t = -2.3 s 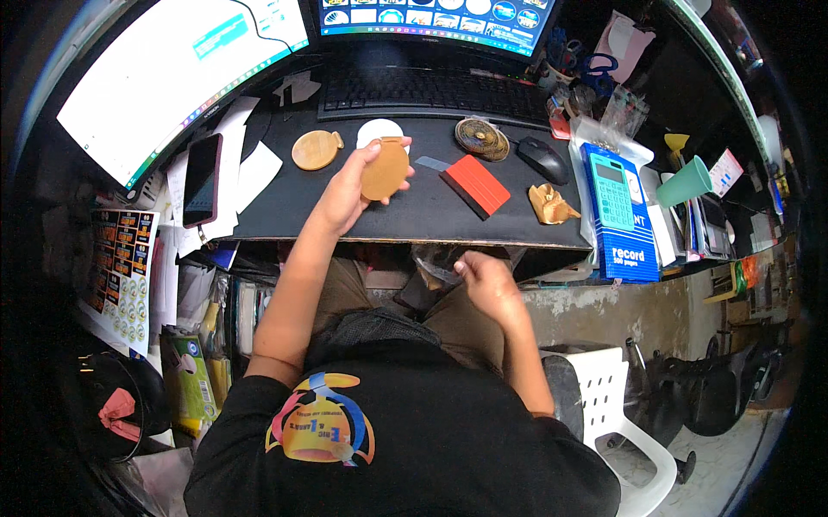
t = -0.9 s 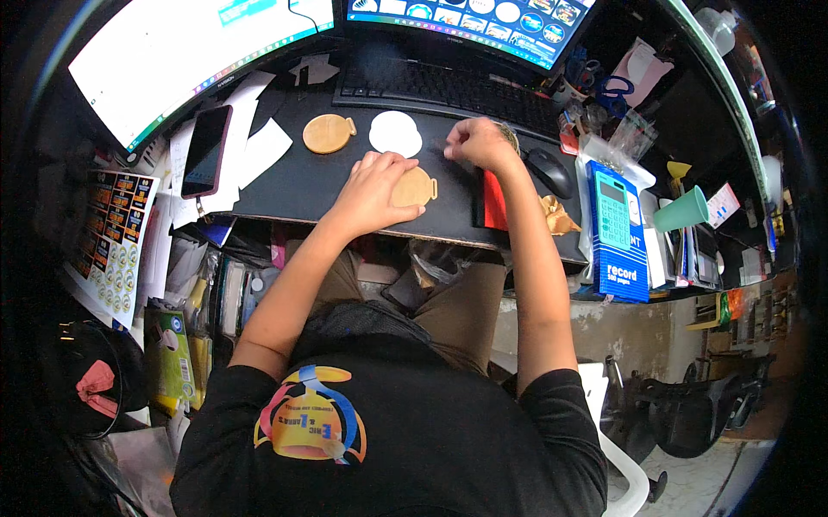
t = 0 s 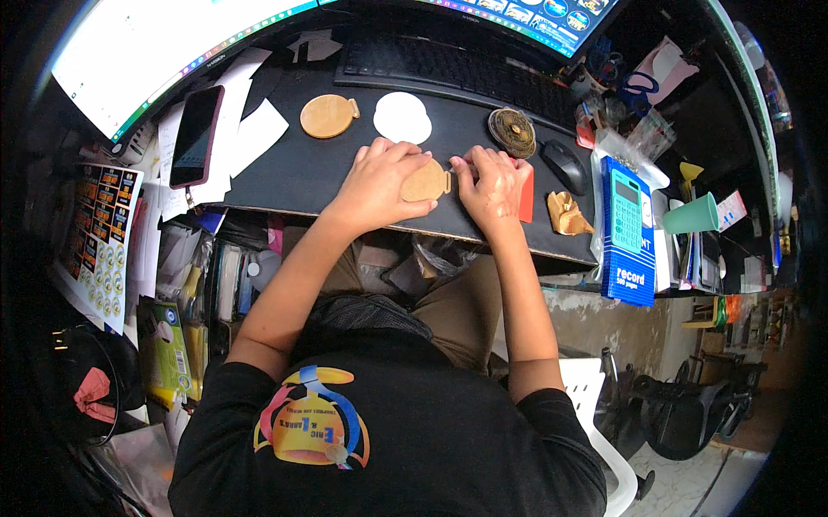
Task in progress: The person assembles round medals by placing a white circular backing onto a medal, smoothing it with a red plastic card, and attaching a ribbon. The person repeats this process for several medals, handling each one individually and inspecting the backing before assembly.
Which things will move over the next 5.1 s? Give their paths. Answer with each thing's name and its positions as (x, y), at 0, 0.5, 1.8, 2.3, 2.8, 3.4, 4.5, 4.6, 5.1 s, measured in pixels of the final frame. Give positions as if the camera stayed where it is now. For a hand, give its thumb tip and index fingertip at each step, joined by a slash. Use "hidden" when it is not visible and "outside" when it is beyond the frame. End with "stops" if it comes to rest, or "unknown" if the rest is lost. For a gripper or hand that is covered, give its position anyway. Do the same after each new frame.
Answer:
clear round acrylic medal: (423, 181) (424, 182) (421, 184) (422, 184) (417, 178) (432, 178) (428, 165) (432, 162) (414, 147)
brown protective paper film: (423, 181) (424, 182) (421, 184) (422, 184) (417, 178) (432, 178) (433, 163) (438, 159) (415, 147)
thin metal cutter blade: hidden hidden hidden (467, 157) (510, 174) stops
left hand: (428, 205)/(427, 158) (427, 204)/(426, 157) (424, 205)/(431, 161) (427, 204)/(430, 159) (431, 204)/(423, 142) (417, 145)/(456, 145) (420, 151)/(446, 134) (419, 146)/(444, 135) (377, 122)/(414, 107)
right hand: (458, 160)/(470, 165) (457, 160)/(472, 168) (447, 172)/(463, 173) (464, 150)/(476, 156) (442, 179)/(444, 172) (445, 160)/(450, 155) (422, 178)/(429, 176) (423, 177)/(429, 177) (424, 169)/(422, 167)

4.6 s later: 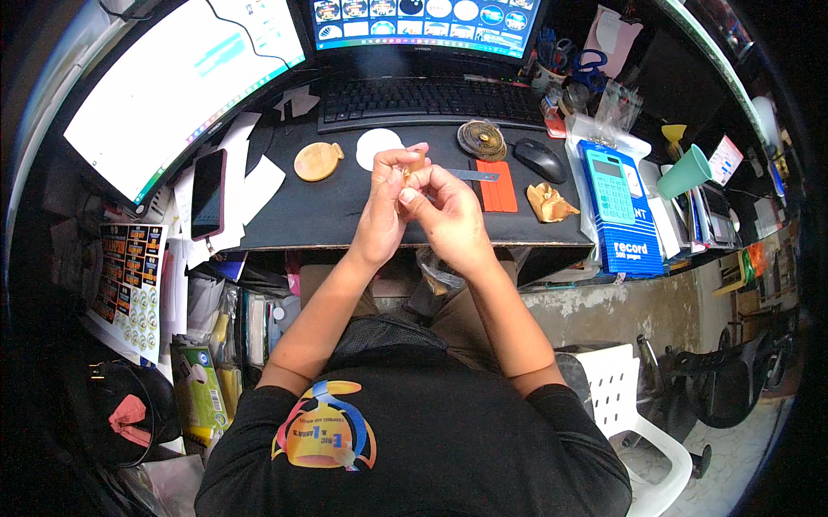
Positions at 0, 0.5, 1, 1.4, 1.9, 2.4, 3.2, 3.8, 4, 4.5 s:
clear round acrylic medal: (402, 181) (384, 171) (388, 170) (391, 175) (397, 175) (385, 173) (392, 180) (389, 184) (388, 178) (389, 176)
brown protective paper film: (408, 177) (386, 171) (390, 170) (392, 175) (400, 172) (388, 170) (397, 173) (400, 190) (402, 166) (406, 168)
left hand: (388, 169)/(409, 156) (349, 157)/(379, 138) (375, 173)/(382, 140) (384, 178)/(387, 142) (386, 180)/(392, 143) (371, 175)/(376, 144) (385, 168)/(409, 137) (383, 189)/(405, 135) (374, 152)/(415, 132) (360, 144)/(402, 130)
right hand: (398, 194)/(403, 194) (396, 187)/(396, 186) (400, 189)/(401, 186) (397, 193)/(399, 200) (398, 186)/(396, 185) (398, 185)/(390, 182) (398, 179)/(405, 184) (399, 166)/(403, 176) (403, 167)/(404, 164) (420, 162)/(418, 164)

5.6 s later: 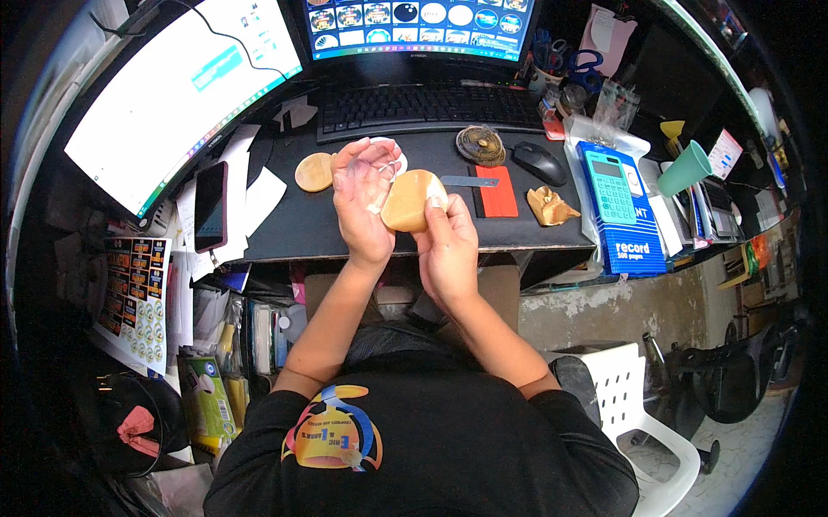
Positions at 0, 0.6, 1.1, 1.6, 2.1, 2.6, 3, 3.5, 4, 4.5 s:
clear round acrylic medal: (375, 185) (369, 189) (398, 198) (393, 209) (382, 207) (386, 205) hidden hidden hidden hidden
brown protective paper film: (411, 202) (482, 289) hidden hidden hidden hidden hidden hidden hidden hidden
white circular backing: (386, 154) (386, 154) (386, 154) (378, 159) (393, 129) (496, 59) (549, 83) (570, 141) (681, 113) (670, 110)
left hand: (332, 175)/(363, 139) (329, 164)/(364, 142) (417, 210)/(380, 167) (411, 232)/(379, 171) (399, 229)/(373, 171) (414, 206)/(395, 155) (492, 119)/(490, 43) (548, 138)/(547, 102) (613, 117)/(620, 76) (591, 115)/(595, 57)
right hand: (437, 197)/(426, 201) (492, 286)/(496, 282) (446, 282)/(451, 253) (386, 148)/(403, 143) (407, 123)/(415, 111) (497, 98)/(550, 41) (531, 118)/(595, 79) (591, 130)/(617, 108) (624, 134)/(706, 123) (626, 120)/(662, 60)

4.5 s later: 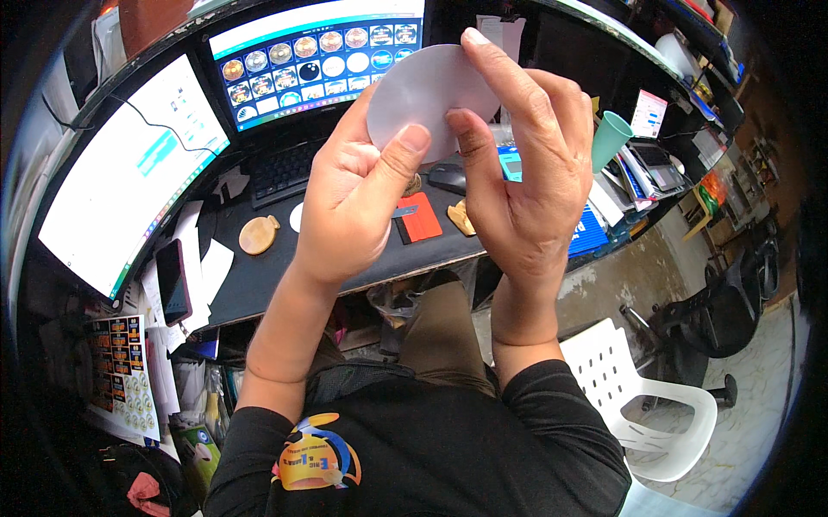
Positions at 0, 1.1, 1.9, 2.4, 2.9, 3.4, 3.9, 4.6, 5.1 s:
clear round acrylic medal: hidden hidden hidden (318, 261) (335, 243) (343, 174) (344, 110) (344, 63) (337, 63)
white circular backing: (433, 102) (406, 116) (361, 145) (403, 195) (348, 251) (341, 179) (345, 112) (349, 65) (342, 64)
left hand: (417, 130)/(427, 76) (398, 145)/(404, 77) (361, 136)/(374, 124) (321, 244)/(306, 210) (347, 264)/(324, 206) (320, 179)/(315, 155) (316, 106)/(310, 78) (285, 63)/(290, 34) (285, 66)/(289, 35)
right hand: (470, 119)/(472, 54) (447, 133)/(446, 68) (387, 146)/(397, 119) (426, 188)/(431, 194) (362, 234)/(360, 236) (365, 163)/(368, 163) (375, 88)/(382, 79) (419, 37)/(409, 25) (417, 29)/(408, 17)

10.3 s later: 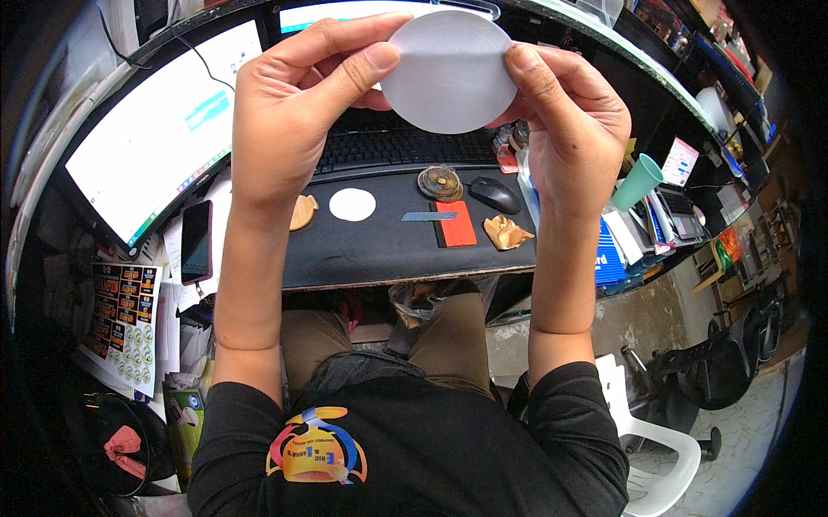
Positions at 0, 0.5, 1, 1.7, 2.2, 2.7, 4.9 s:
clear round acrylic medal: (449, 70) (447, 72) (448, 73) (449, 75) (447, 78) (449, 82) (382, 239)
white circular backing: (449, 72) (447, 75) (448, 76) (449, 78) (447, 80) (449, 84) (382, 238)
red plastic squeegee card: (454, 224) (454, 224) (454, 224) (454, 224) (454, 224) (454, 224) (397, 257)
left hand: (383, 58)/(395, 26) (395, 59)/(408, 31) (394, 60)/(410, 32) (392, 58)/(411, 33) (391, 61)/(409, 37) (394, 66)/(410, 35) (360, 243)/(378, 210)
right hand: (520, 60)/(509, 46) (515, 59)/(501, 51) (516, 62)/(503, 51) (513, 59)/(501, 56) (514, 59)/(501, 58) (520, 67)/(511, 65) (418, 254)/(404, 242)

